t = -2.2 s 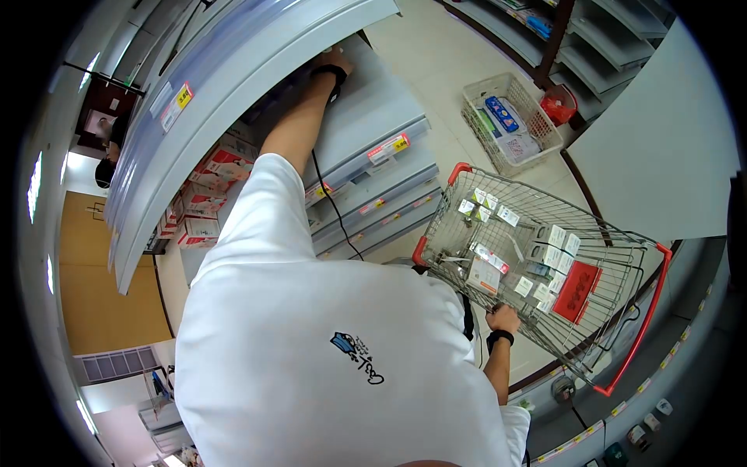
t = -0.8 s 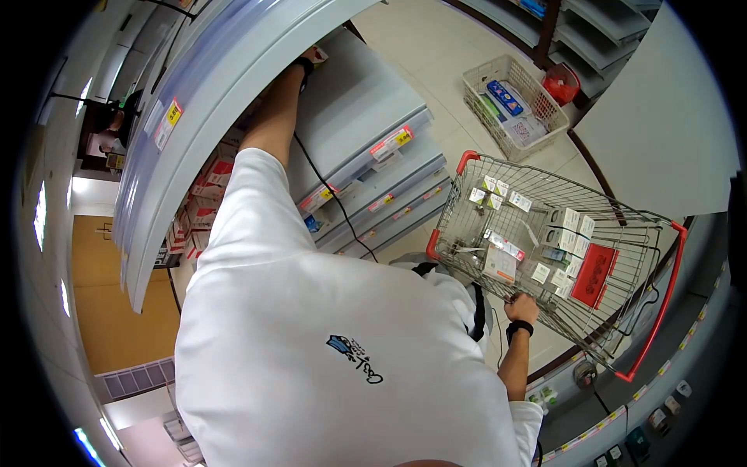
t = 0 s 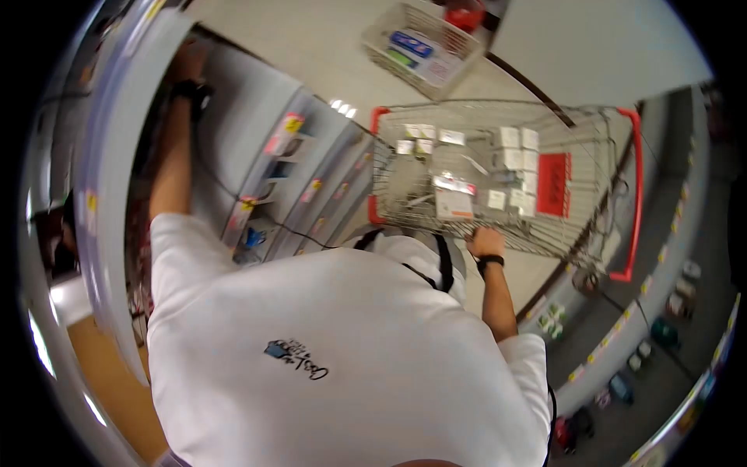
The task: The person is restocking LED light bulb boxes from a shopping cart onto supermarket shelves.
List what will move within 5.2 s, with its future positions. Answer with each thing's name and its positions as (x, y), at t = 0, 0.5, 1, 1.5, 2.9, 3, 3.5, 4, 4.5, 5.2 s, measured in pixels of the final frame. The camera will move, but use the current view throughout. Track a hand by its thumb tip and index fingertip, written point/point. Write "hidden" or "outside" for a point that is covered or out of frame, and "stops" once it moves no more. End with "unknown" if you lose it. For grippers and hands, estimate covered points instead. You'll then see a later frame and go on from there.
white and green LED bulb box: (452, 138) (452, 138) (457, 138) (467, 141) (307, 276) (297, 274) (277, 246) (297, 183) (328, 172) (216, 87)
left hand: (208, 51)/(198, 42) (435, 113)/(427, 107) (449, 141)/(448, 131) (461, 147)/(454, 135) (313, 301)/(289, 284) (301, 306)/(276, 289) (282, 281)/(260, 261) (279, 277)/(265, 266) (299, 250)/(294, 237) (278, 286)/(271, 278)
right hand: (467, 235)/(478, 236) (469, 235)/(476, 234) (468, 236)/(475, 235) (467, 234)/(474, 235) (342, 282)/(336, 265) (314, 287)/(299, 270) (280, 263)/(254, 234) (287, 186)/(283, 164) (319, 172)/(317, 148) (197, 92)/(200, 68)

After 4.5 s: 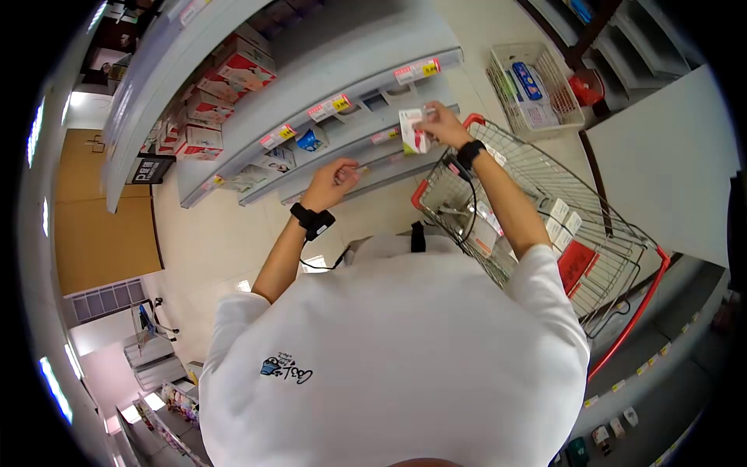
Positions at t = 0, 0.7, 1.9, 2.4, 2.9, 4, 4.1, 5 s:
white and green LED bulb box: (413, 131) outside outside hidden hidden hidden outside outside
white and green LED bulb box: (489, 168) (489, 168) (489, 168) (489, 168) (489, 168) (489, 168) (491, 176) (489, 183)
left hand: (352, 174)/(354, 161) (308, 194)/(307, 183) (292, 222)/(291, 213) (292, 217)/(291, 209) (302, 204)/(303, 198) (344, 241)/(342, 243) (347, 240)/(346, 243) (371, 225)/(369, 226)
right hand: (413, 124)/(421, 106) outside outside outside outside (496, 180)/(501, 184) (490, 179)/(499, 181) (507, 176)/(501, 190)

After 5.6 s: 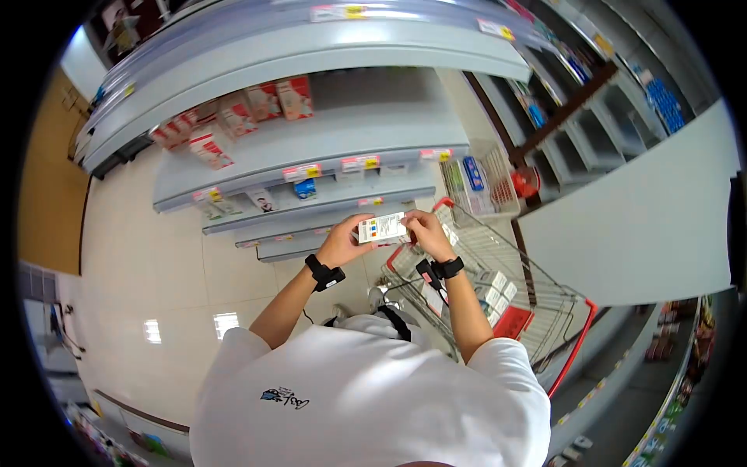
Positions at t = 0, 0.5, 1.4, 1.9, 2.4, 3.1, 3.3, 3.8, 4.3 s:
white and green LED bulb box: (383, 229) (345, 180) (396, 71) stops
left hand: (378, 242)/(375, 212) (337, 218)/(325, 186) (266, 252)/(253, 242) (258, 251)/(245, 238) (278, 261)/(273, 251) (318, 261)/(317, 253) (317, 260)/(314, 254) (304, 303)/(302, 302) (303, 316)/(299, 318)
right hand: (409, 217)/(406, 220) (366, 155)/(371, 141) (400, 57)/(404, 41) (420, 63)/(425, 46) (466, 117)/(476, 115) (460, 231)/(467, 233) (439, 244)/(446, 247) (427, 238)/(436, 231) (425, 240)/(434, 233)

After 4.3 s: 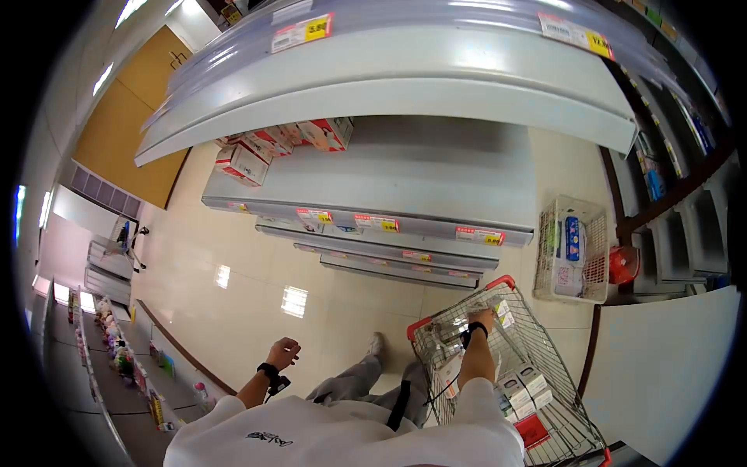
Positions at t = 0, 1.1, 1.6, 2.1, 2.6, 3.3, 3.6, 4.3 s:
white and green LED bulb box: (477, 315) (303, 305) (429, 187) (527, 106) (517, 94) hidden hidden hidden
left hand: (299, 345)/(297, 343) (300, 327)/(305, 284) (303, 277)/(304, 241) (274, 266)/(269, 243) (270, 276)/(264, 253) (305, 312)/(308, 293) (335, 332)/(341, 317) (309, 358)/(306, 356)
right hand: (475, 312)/(489, 306) (308, 298)/(341, 283) (435, 169)/(474, 158) (522, 98)/(526, 77) (510, 93)/(515, 91) (544, 265)/(548, 249) (503, 360)/(524, 352) (500, 325)/(517, 326)

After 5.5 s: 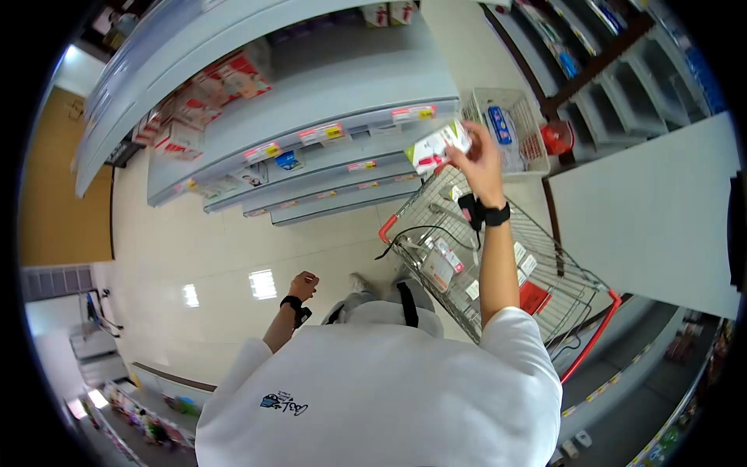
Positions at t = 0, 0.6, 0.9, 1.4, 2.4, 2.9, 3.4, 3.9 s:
white and green LED bulb box: (439, 147) (387, 29) (387, 22) (381, 22) (384, 24) stops
white and green LED bulb box: (454, 195) (454, 195) (454, 195) (454, 195) (454, 195) (451, 192) (468, 187) (432, 76)
left hand: (317, 276)/(314, 276) (292, 318)/(291, 319) (295, 326)/(295, 327) (290, 324)/(290, 326) (331, 258)/(329, 255) (324, 264)/(321, 262) (456, 198)/(463, 168) (425, 103)/(418, 62)
right hand: (448, 144)/(460, 124) (386, 24)/(388, 7) (380, 20)/(389, 2) (364, 19)/outside (461, 199)/(470, 205) (450, 189)/(453, 202) (463, 189)/(471, 185) (444, 69)/(469, 57)

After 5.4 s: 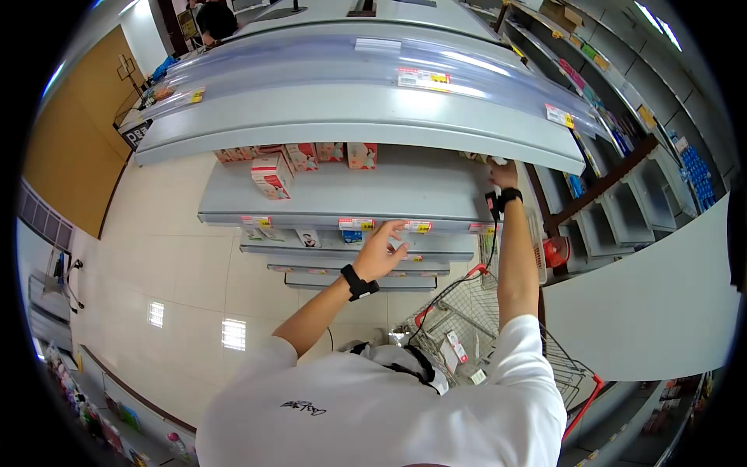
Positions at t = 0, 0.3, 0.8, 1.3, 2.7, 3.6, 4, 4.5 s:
wire shopping cart with red handle: (484, 339) (484, 339) (497, 364) (495, 371) (473, 387) (454, 433) (452, 431) (458, 425)
left hand: (406, 244)/(404, 221) (431, 265)/(431, 247) (437, 334)/(437, 327) (452, 382)/(453, 372) (386, 395)/(387, 388) (378, 400)/(375, 396) (354, 428)/(351, 423) (353, 444)/(351, 439)
right hand: (486, 157)/(500, 154) (515, 222)/(526, 214) (549, 393)/(554, 386) (491, 432)/(499, 430) (467, 444)/(483, 443) (369, 466)/outside outside outside

